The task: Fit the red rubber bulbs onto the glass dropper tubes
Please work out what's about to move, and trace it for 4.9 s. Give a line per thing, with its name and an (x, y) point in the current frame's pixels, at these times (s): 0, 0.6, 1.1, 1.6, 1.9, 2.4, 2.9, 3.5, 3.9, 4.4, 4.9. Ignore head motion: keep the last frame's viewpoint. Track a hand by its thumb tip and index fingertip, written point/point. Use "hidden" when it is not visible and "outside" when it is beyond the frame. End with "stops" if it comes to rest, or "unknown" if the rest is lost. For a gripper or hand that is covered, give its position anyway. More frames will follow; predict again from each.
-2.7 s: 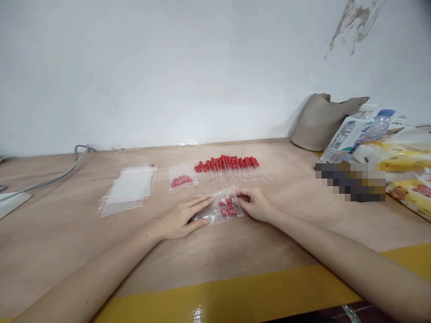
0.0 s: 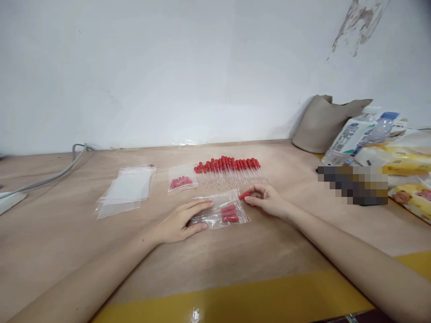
glass dropper with red bulb: (238, 198) (226, 201) (218, 204) (218, 205) (218, 205) (218, 205) (218, 205) (218, 205) hidden hidden hidden
glass dropper with red bulb: hidden hidden hidden hidden hidden (255, 183) (239, 190) (231, 194) (220, 200) (218, 200) hidden
right hand: (244, 199)/(245, 196) (237, 201)/(237, 198) (234, 197)/(237, 200) (233, 158)/(237, 158) (233, 154)/(234, 158) (265, 167)/(268, 174) (249, 183)/(252, 184) (237, 194)/(236, 192) (232, 195)/(234, 195) (242, 194)/(231, 192) (236, 192)/(233, 193)

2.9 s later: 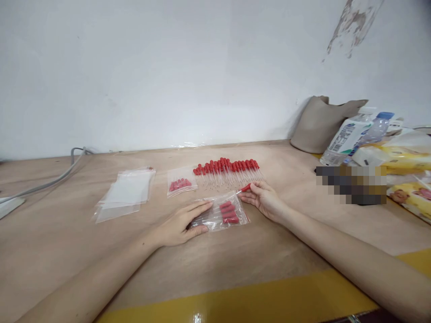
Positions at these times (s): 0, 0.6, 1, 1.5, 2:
glass dropper with red bulb: (238, 192) (230, 196) (220, 202) (218, 202) hidden
right hand: (248, 185)/(251, 186) (236, 196)/(235, 193) (232, 197)/(233, 196) (241, 195)/(230, 193) (235, 193)/(232, 195)

